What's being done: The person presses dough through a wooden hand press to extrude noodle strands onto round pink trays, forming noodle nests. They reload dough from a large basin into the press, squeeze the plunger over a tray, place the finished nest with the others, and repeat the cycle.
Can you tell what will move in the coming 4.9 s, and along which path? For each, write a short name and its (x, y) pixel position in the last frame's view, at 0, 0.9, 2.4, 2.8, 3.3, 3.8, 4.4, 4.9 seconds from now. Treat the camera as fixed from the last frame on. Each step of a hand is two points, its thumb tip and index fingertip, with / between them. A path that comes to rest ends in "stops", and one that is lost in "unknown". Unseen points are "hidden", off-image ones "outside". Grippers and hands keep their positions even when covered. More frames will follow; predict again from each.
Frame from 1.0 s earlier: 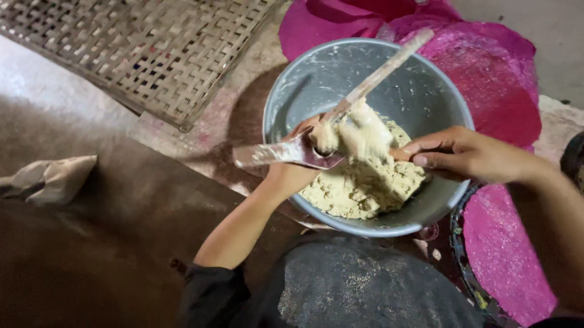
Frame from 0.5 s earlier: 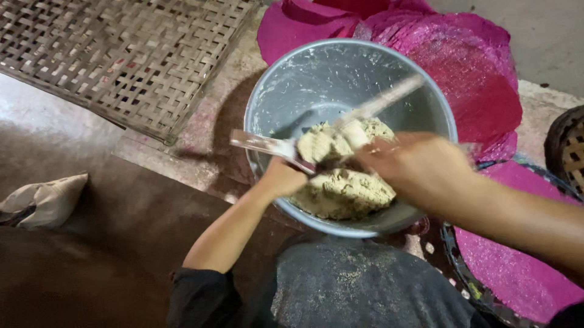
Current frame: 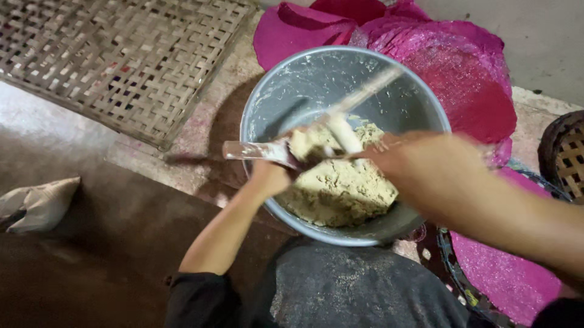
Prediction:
wooden press base with dough cylinder: (287, 154) (280, 148) (277, 152) (296, 157) (271, 134) (292, 158) (254, 127) (318, 164)
wooden press plunger with crossbar handle: (354, 102) (319, 66) (332, 101) (362, 108) (297, 52) (350, 85) (283, 56) (434, 178)
thin reddish wooden spatula: (358, 155) (328, 145) (346, 156) (353, 166) (330, 152) (341, 162) (337, 189) (337, 189)
left hand: (319, 162)/(315, 127) (307, 139)/(289, 106) (296, 164)/(297, 130) (315, 167)/(311, 131) (294, 133)/(283, 100) (299, 141)/(277, 98) (273, 144)/(272, 120) (342, 179)/(340, 157)
right hand: (380, 164)/(351, 154) (352, 175)/(331, 144) (400, 176)/(392, 157) (373, 178)/(355, 165) (356, 181)/(343, 162) (365, 170)/(357, 163) (351, 153)/(362, 95) (415, 194)/(482, 151)

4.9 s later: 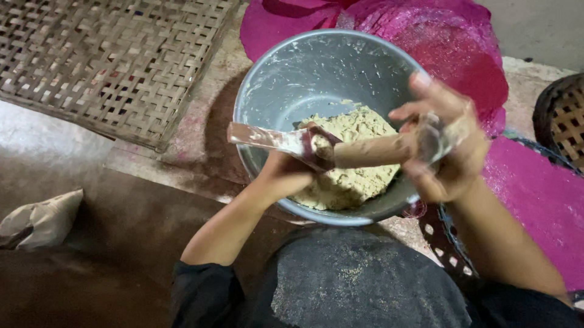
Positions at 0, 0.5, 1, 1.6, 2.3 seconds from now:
wooden press base with dough cylinder: (310, 147) (341, 181) (496, 216) (488, 245) (480, 218)
wooden press plunger with crossbar handle: (420, 143) (361, 165) (555, 201) (554, 242) (520, 219)
left hand: (335, 159)/(332, 138) (365, 179)/(367, 159) (440, 189)/(500, 132) (472, 183)/(496, 163) (439, 141)/(462, 147)
right hand: (405, 163)/(463, 108) (377, 175)/(396, 154) outside/(502, 233) outside/(541, 283) (556, 258)/(550, 293)

